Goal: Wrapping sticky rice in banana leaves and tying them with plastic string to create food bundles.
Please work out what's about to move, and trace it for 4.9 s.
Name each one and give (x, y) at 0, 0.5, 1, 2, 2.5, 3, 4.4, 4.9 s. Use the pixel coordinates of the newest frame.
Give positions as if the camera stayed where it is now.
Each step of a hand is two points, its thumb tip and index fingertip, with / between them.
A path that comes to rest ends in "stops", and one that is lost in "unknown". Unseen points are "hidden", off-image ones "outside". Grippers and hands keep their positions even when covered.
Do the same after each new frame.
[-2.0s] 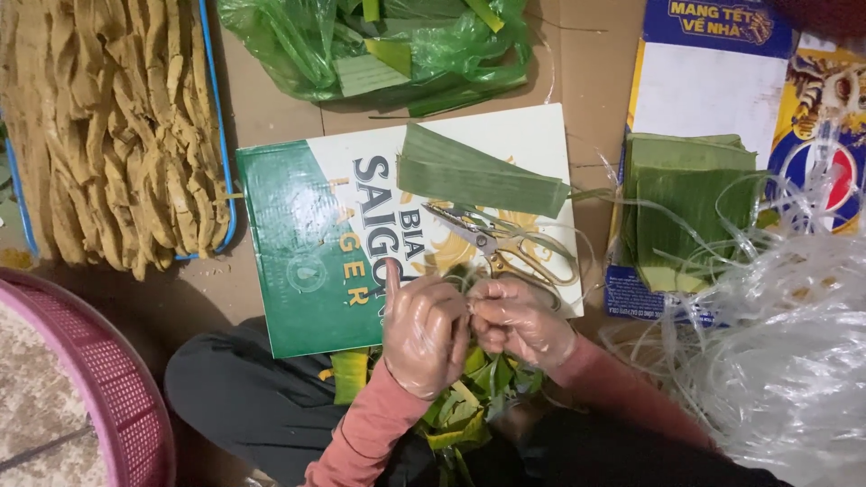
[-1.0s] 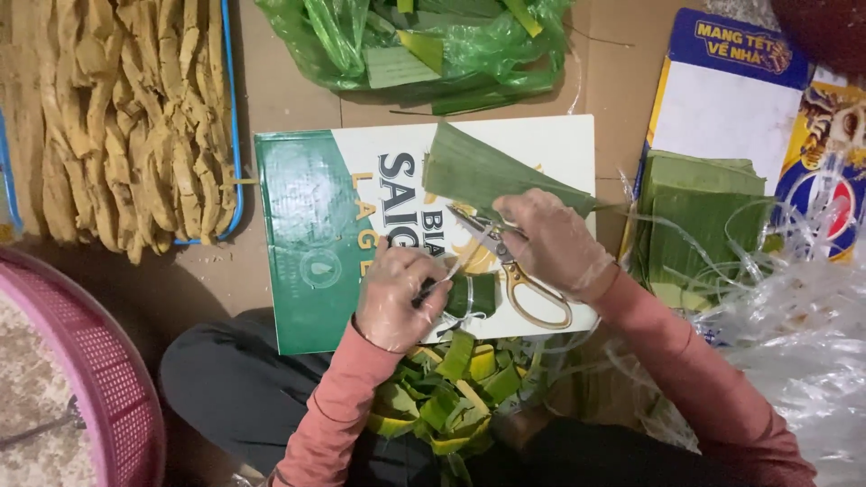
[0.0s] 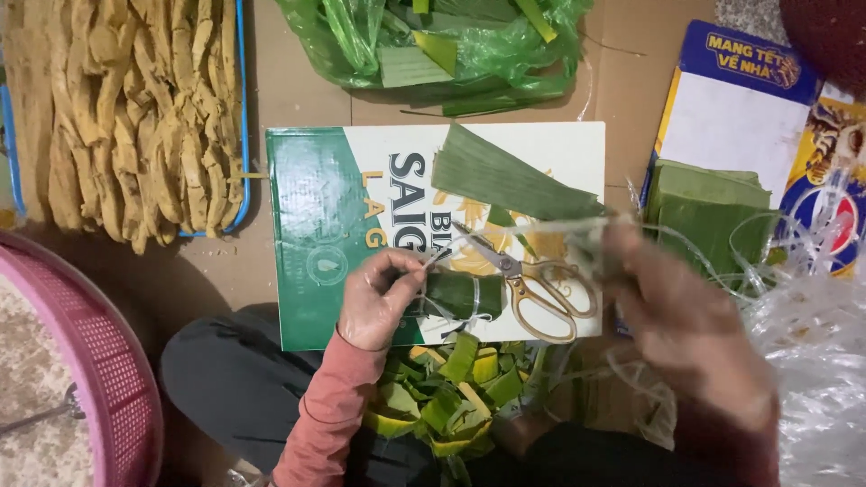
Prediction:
banana leaf rice bundle: (461, 295) (442, 302) (446, 304) (437, 300) (437, 307) (438, 294) (431, 290) (420, 290)
small metal utility knife: (476, 265) (459, 288) (447, 277) (552, 222) stops
clear plastic string: (575, 226) (586, 207) (544, 145) (533, 128) stops
left hand: (418, 281)/(417, 276) (426, 282)/(421, 280) (422, 276)/(420, 266) (444, 350)/(410, 260) (457, 346)/(436, 280) (448, 329)/(447, 278) (464, 310)/(403, 270) (431, 298)/(409, 260)
right hand: (595, 266)/(591, 226) (447, 298)/(452, 282) (450, 283)/(458, 289) (472, 350)/(454, 328) (462, 364)/(454, 333) (464, 340)/(467, 303) (476, 319)/(475, 310) (500, 329)/(497, 328)

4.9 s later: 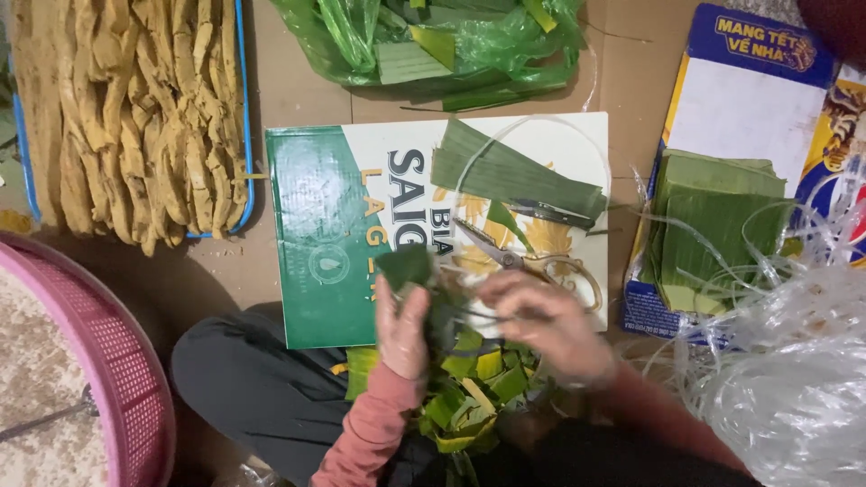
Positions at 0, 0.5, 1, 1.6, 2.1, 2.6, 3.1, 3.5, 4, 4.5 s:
banana leaf rice bundle: (417, 287) (434, 284) (439, 295) (437, 297) (439, 305) (424, 282) (323, 269) (205, 270) (160, 266) outside
dark tying string: (474, 314) (506, 269) (465, 386) (444, 362) (470, 368) (455, 349) (417, 322) (372, 294) (360, 291) (496, 273)
left hand: (428, 294)/(406, 256) (467, 311)/(407, 247) (453, 371)/(468, 311) (453, 358)/(468, 310) (435, 361)/(468, 321) (432, 324)/(439, 289) (330, 295)/(339, 268) (203, 272)/(223, 263) (154, 266)/(177, 258) (31, 360)/outside
right hand: (497, 325)/(495, 324) (470, 325)/(480, 325) (479, 361)/(479, 360) (460, 370)/(472, 373) (485, 405)/(514, 399) (449, 361)/(455, 359) (472, 356)/(493, 370) (502, 305)/(505, 317) (519, 304)/(510, 306) (518, 290)/(517, 281)

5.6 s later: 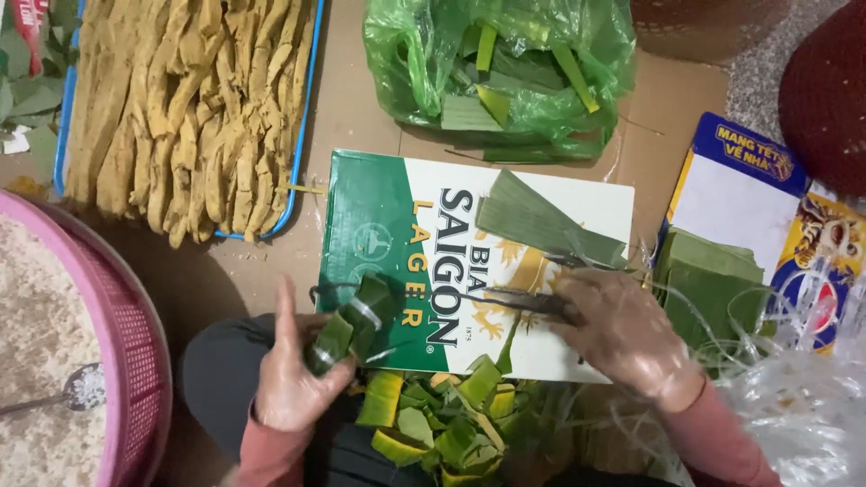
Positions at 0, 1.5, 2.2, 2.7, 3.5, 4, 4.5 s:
banana leaf rice bundle: (350, 325) (384, 306) (408, 290) (412, 286) stops
dark tying string: (460, 296) (465, 298) (547, 299) stops
gold-handled scissors: (548, 304) (569, 299) stops
left hand: (351, 369)/(286, 284) (414, 292)/(413, 288) (430, 289)/(427, 275) stops
right hand: (550, 331)/(556, 294) (520, 302)/(513, 296) (709, 288)/(711, 283) (673, 327)/(678, 332) (678, 328)/(679, 332) (664, 317)/(681, 307) (661, 314)/(670, 313)

